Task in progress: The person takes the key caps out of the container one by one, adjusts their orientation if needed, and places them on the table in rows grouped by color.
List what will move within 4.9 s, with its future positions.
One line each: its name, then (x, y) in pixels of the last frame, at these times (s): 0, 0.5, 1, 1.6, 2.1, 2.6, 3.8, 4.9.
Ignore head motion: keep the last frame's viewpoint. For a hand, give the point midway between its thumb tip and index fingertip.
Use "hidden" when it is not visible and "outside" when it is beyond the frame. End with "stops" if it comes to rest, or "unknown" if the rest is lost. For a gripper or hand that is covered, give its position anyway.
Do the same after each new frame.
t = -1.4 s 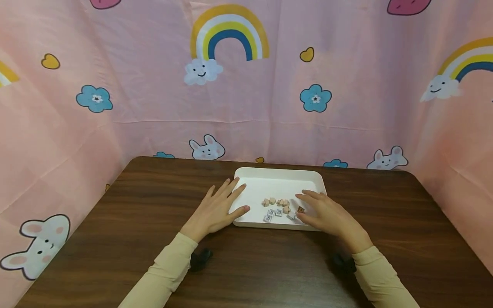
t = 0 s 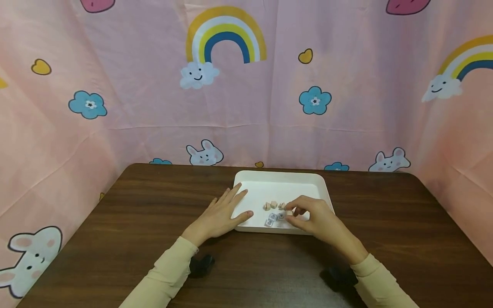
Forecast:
beige key cap: (289, 213) (261, 238) (245, 248) (241, 248) stops
right hand: (277, 215) (252, 242) (236, 252) (235, 253) (234, 251) (276, 203) (280, 214) (279, 209)

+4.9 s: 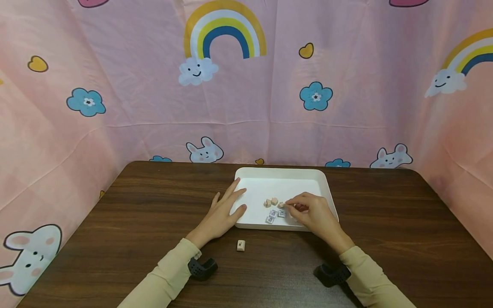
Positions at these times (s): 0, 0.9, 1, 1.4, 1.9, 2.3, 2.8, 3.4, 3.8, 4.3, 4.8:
beige key cap: (287, 206) (291, 204) (291, 204) (290, 204) (290, 204) (290, 204) (290, 203) (279, 209) (266, 222) (254, 245) (255, 246)
right hand: (279, 206) (282, 205) (282, 205) (282, 205) (282, 204) (281, 204) (281, 203) (270, 211) (257, 225) (246, 246) (245, 247)

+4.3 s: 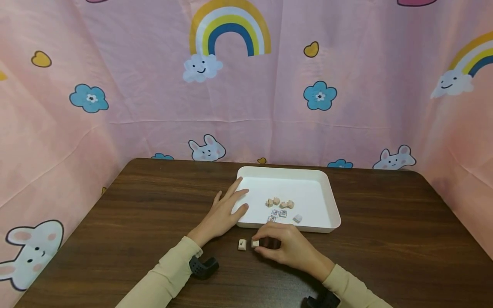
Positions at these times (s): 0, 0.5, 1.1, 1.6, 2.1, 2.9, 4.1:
right hand: (247, 245) (247, 246) (251, 239) (272, 212) (280, 204) (280, 210) (281, 211)

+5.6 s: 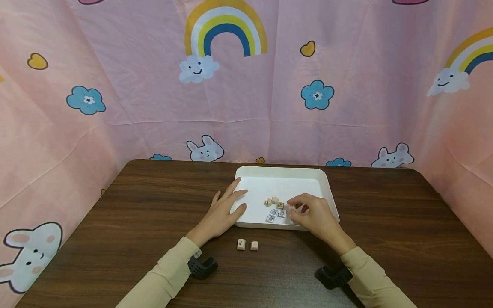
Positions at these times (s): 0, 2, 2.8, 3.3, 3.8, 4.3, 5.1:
beige key cap: (291, 207) (288, 207) (289, 206) (282, 227) (269, 246) stops
right hand: (282, 207) (278, 208) (278, 207) (273, 228) (260, 247) (260, 247) (275, 209)

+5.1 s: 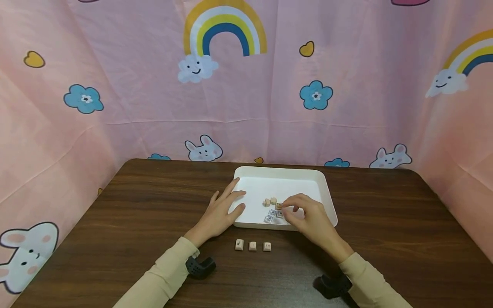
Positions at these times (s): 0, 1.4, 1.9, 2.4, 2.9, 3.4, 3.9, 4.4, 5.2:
beige key cap: (279, 206) (288, 211) (290, 210) (290, 210) (286, 211) stops

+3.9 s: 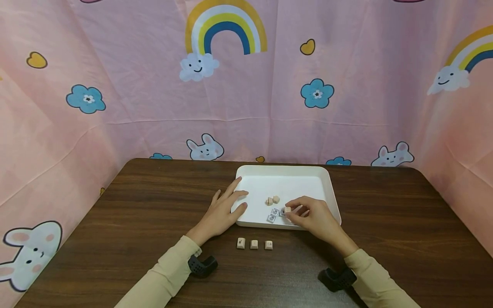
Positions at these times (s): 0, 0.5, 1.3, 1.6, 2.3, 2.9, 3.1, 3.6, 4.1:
beige key cap: (287, 210) (287, 209) (288, 209) (288, 209) (291, 205) (289, 233) (285, 239) (283, 245) (283, 246)
right hand: (278, 212) (278, 212) (278, 212) (278, 212) (281, 208) (281, 233) (276, 240) (273, 246) (280, 234)

